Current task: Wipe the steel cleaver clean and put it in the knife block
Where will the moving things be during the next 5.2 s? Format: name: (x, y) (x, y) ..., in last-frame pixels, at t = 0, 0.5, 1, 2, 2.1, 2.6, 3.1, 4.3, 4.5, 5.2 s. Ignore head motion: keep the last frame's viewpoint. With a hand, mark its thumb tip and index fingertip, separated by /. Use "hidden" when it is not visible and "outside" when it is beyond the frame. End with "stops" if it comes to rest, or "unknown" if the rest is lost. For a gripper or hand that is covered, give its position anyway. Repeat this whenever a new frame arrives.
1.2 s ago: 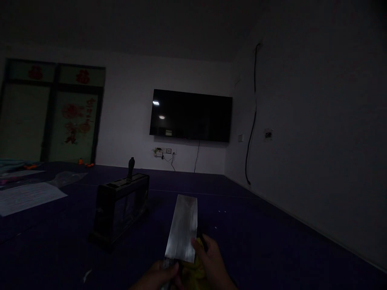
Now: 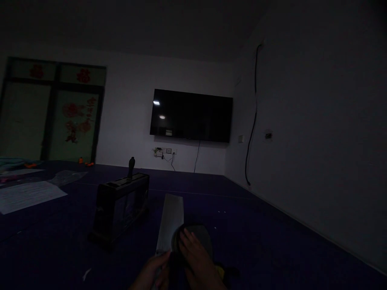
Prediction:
right hand: (189, 261)/(174, 244) (181, 265)/(170, 256) (188, 258)/(175, 243) (187, 259)/(175, 247) (187, 257)/(177, 243) (190, 254)/(180, 239) (189, 258)/(176, 246) (189, 259)/(178, 244) (194, 246)/(185, 234) (193, 264)/(178, 249)

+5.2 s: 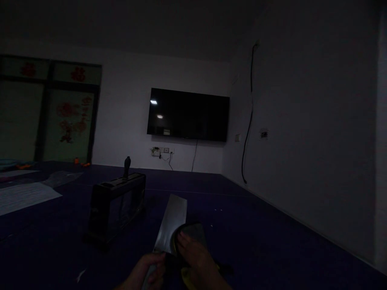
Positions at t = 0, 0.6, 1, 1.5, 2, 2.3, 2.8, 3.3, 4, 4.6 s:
steel cleaver: (171, 227) (173, 228) (174, 228) (176, 230) (179, 233) (177, 232) (181, 235) (179, 233) (181, 236) (182, 237)
yellow and grey cleaning cloth: (191, 248) (193, 247) (192, 247) (193, 246) (196, 246) (195, 246) (198, 246) (196, 246) (199, 246) (199, 246)
left hand: (166, 253)/(159, 267) (166, 256)/(155, 275) (164, 257)/(156, 275) (167, 258)/(160, 275) (170, 264)/(166, 275) (170, 261)/(165, 274) (171, 267)/(163, 280) (170, 262)/(167, 274) (170, 265)/(165, 278) (169, 265)/(166, 276)
right hand: (188, 262)/(173, 247) (193, 252)/(178, 236) (194, 251)/(180, 234) (197, 249)/(183, 231) (201, 245)/(190, 225) (200, 248)/(188, 227) (202, 244)/(194, 223) (201, 248)/(189, 226) (203, 243)/(195, 221) (204, 242)/(197, 220)

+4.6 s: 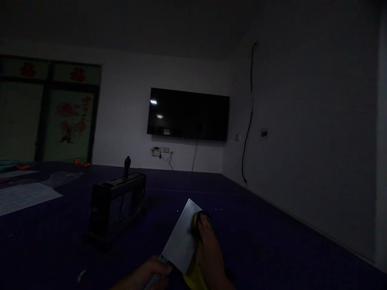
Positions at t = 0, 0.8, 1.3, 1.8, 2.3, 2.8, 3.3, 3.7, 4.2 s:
steel cleaver: (183, 236) (181, 235) (184, 240) (183, 238) (184, 240) (185, 241) (183, 238) (187, 244) (186, 244)
left hand: (170, 265)/(167, 276) (171, 264)/(165, 278) (171, 271)/(169, 280) (172, 266)/(165, 279) (173, 270)/(164, 283) (174, 273)/(161, 286) (174, 269)/(164, 283) (172, 280)/(168, 284) (172, 274)/(166, 283)
right hand: (205, 241)/(197, 219) (203, 245)/(192, 223) (206, 240)/(201, 218) (204, 244)/(195, 222) (204, 242)/(196, 221) (199, 240)/(195, 221) (195, 251)/(184, 229) (200, 238)/(197, 219) (198, 243)/(193, 222)

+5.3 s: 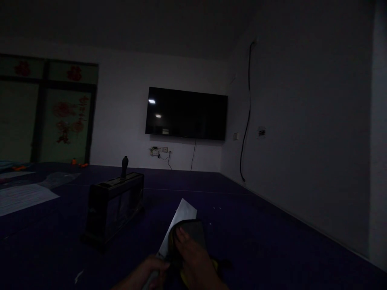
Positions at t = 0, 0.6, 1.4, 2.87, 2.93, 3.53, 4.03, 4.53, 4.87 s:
steel cleaver: hidden (178, 234) (176, 231) (179, 232) (180, 234) (181, 234) (183, 237) (185, 240) (185, 241)
right hand: (189, 261)/(172, 239) (191, 256)/(174, 233) (187, 260)/(169, 241) (182, 261)/(166, 247) (184, 259)/(168, 244) (180, 260)/(166, 247) (188, 258)/(172, 242) (195, 246)/(181, 229) (196, 248)/(181, 231)

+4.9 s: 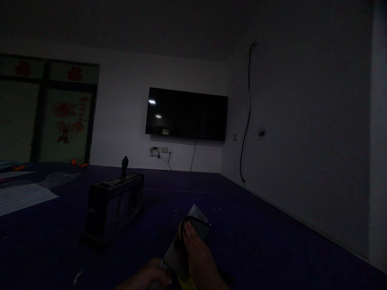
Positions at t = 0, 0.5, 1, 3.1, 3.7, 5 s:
steel cleaver: (184, 242) (185, 242) (187, 250) (184, 240) (177, 231) (177, 230)
yellow and grey cleaning cloth: (193, 244) (192, 245) (202, 243) (205, 244) (201, 247) (199, 253)
left hand: (170, 278)/(166, 284) (172, 277)/(168, 284) (170, 287)/(166, 281) (171, 275)/(164, 282) (165, 267)/(161, 277) (172, 259)/(162, 277)
right hand: (195, 249)/(181, 231) (193, 250)/(180, 234) (202, 242)/(194, 224) (204, 235)/(201, 216) (200, 244)/(188, 226) (171, 270)/(178, 280)

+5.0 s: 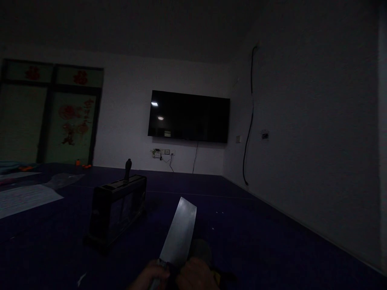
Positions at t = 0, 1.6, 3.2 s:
steel cleaver: (180, 234) (131, 156) (132, 163)
left hand: (174, 264)/(164, 282) (120, 142)/(118, 141) (128, 144)/(129, 146)
right hand: (173, 275)/(180, 286) (179, 285)/(183, 283) (175, 287)/(183, 281)

